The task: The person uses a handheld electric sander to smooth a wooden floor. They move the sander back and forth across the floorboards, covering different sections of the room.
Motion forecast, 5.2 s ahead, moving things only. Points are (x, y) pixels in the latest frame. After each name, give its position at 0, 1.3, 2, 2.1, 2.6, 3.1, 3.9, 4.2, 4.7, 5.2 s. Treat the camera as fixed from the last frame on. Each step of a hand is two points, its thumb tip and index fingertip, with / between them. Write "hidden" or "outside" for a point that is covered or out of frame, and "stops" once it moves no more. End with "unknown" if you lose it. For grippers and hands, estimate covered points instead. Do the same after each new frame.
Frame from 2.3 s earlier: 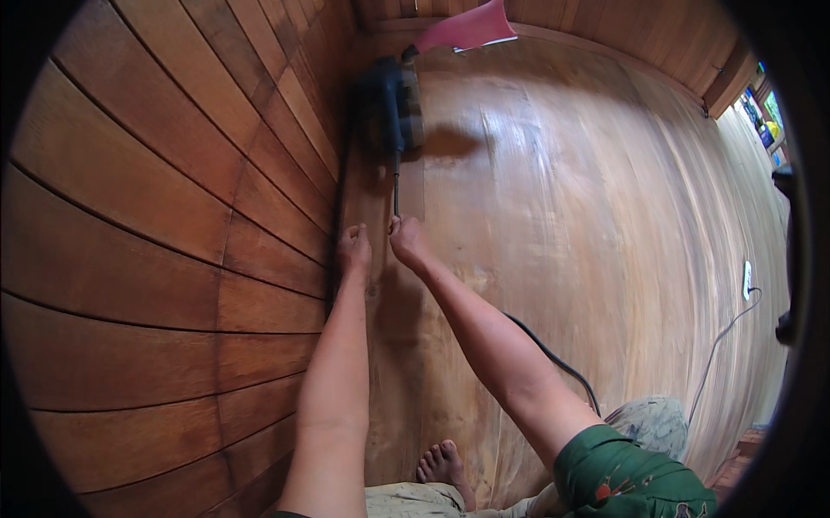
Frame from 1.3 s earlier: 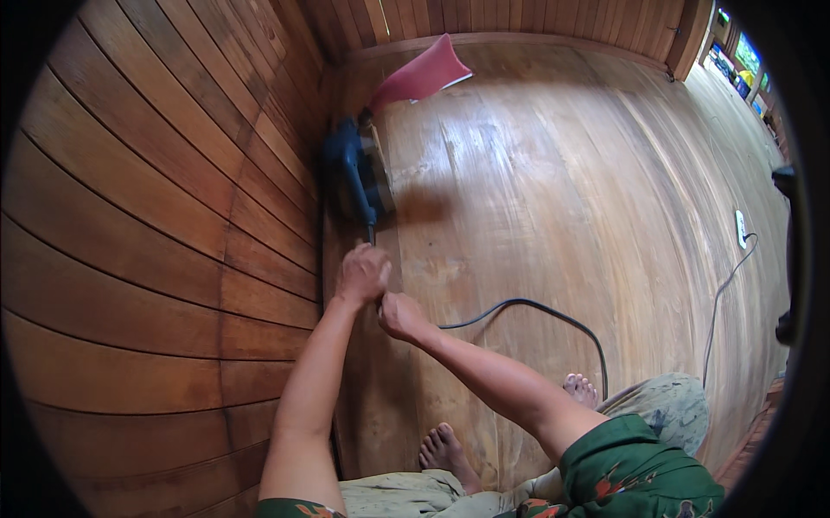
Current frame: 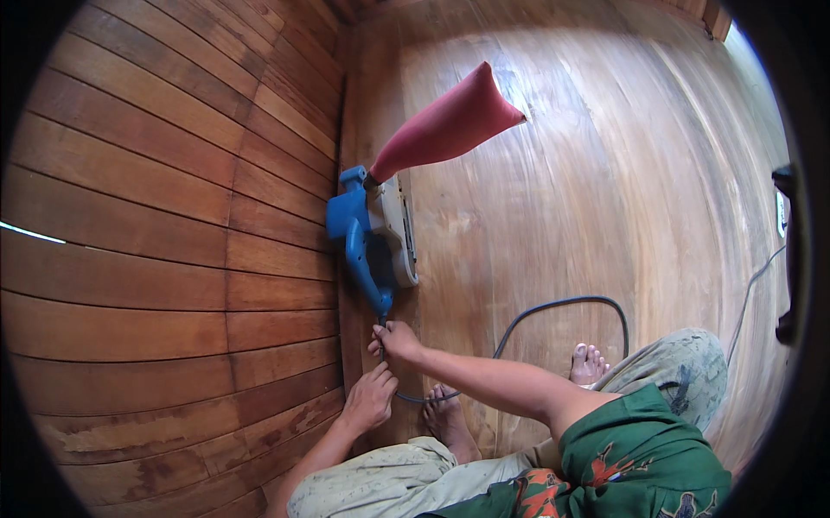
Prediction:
blue electric belt sander with red dust bag: (370, 233) (390, 276) (391, 248) (388, 249) (392, 263) (389, 302) (384, 367) (386, 368) (407, 294) (419, 215)
black power cord: (545, 306) (508, 376) (515, 320) (514, 315) (525, 314) (518, 327) (515, 398) (514, 400) (512, 360) (524, 326)
left hand: (388, 395)/(393, 385) (451, 467)/(436, 464) (494, 450)/(472, 438) (453, 407)/(427, 399) (409, 313)/(391, 309) (403, 358)/(396, 361) (396, 428)/(392, 429) (399, 432)/(395, 431) (417, 358)/(413, 362) (435, 275)/(427, 274)
right hand: (372, 324)/(373, 336) (394, 378)/(390, 388) (404, 343)/(405, 353) (402, 346)/(400, 353) (394, 381)/(403, 388) (395, 414)/(399, 423) (446, 498)/(441, 489) (457, 495)/(448, 487) (405, 433)/(409, 425) (416, 347)/(412, 358)

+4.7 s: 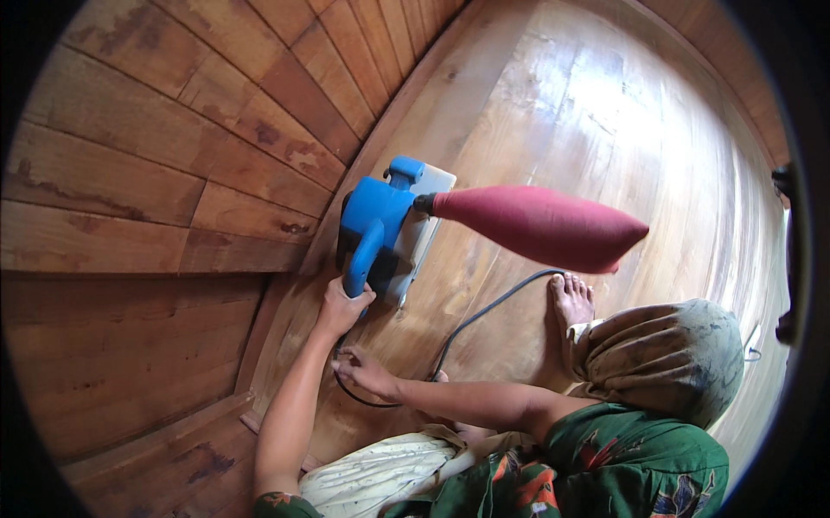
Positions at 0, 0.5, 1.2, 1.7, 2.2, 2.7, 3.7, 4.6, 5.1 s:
blue electric belt sander with red dust bag: (386, 225) (430, 153) (452, 85) (451, 96) (438, 116) (467, 102) (502, 100) (493, 48) (494, 10)
black power cord: (459, 329) (484, 302) (522, 243) (527, 239) (530, 247) (530, 244) (531, 240) (466, 204) (479, 199)
left hand: (373, 293)/(367, 296) (420, 218)/(413, 213) (430, 181)/(426, 173) (432, 182)/(419, 166) (452, 169)/(421, 144) (471, 167)/(461, 156) (497, 172)/(495, 156) (453, 219)/(466, 226) (473, 196)/(486, 204)
right hand: (334, 362)/(339, 355) (374, 280)/(366, 289) (423, 188)/(409, 194) (447, 204)/(442, 221) (431, 241)/(426, 259) (435, 218)/(425, 233) (482, 151)/(490, 154) (486, 83)/(495, 84) (494, 29)/(503, 35)

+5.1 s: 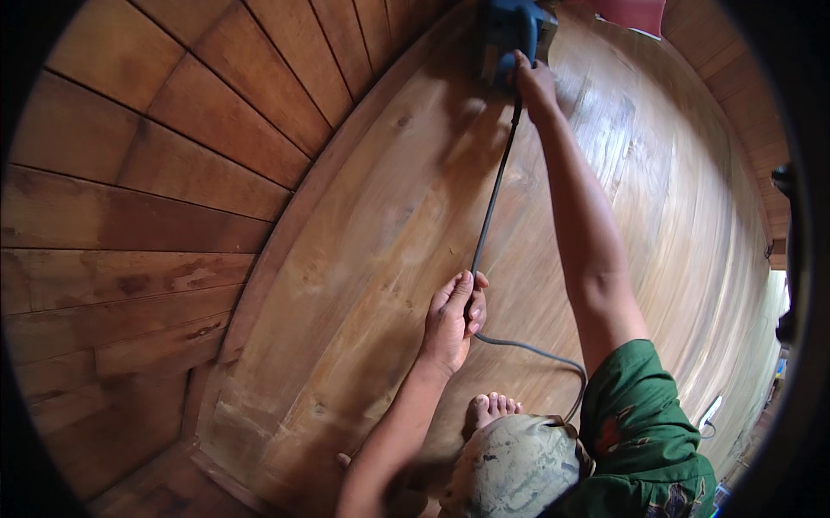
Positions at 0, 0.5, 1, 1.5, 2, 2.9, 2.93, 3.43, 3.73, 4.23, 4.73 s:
blue electric belt sander with red dust bag: (516, 31) (509, 41) (471, 73) (438, 128) (362, 220) (496, 76) (500, 73) (530, 74) (526, 71) (481, 95) (430, 154)
black power cord: (473, 275) (443, 292) (412, 362) (353, 406) (303, 423) (390, 328) (395, 323) (432, 291) (420, 296) (379, 326) (355, 371)
left hand: (465, 270)/(482, 284) (432, 299)/(448, 312) (395, 398)/(408, 410) (334, 451)/(348, 458) (306, 462)/(328, 467) (338, 435)/(344, 450) (341, 429)/(347, 446) (367, 402)/(366, 426) (366, 400)/(364, 426) (364, 398)/(361, 424) (356, 403)/(356, 422)
right hand: (514, 51)/(518, 65) (505, 64)/(502, 78) (450, 99)/(451, 105) (401, 188)/(410, 200) (332, 317)/(353, 325) (455, 104)/(459, 116) (465, 96)/(468, 108) (514, 79)/(516, 91) (503, 87)/(503, 98) (448, 122)/(451, 136) (385, 209)/(393, 212)

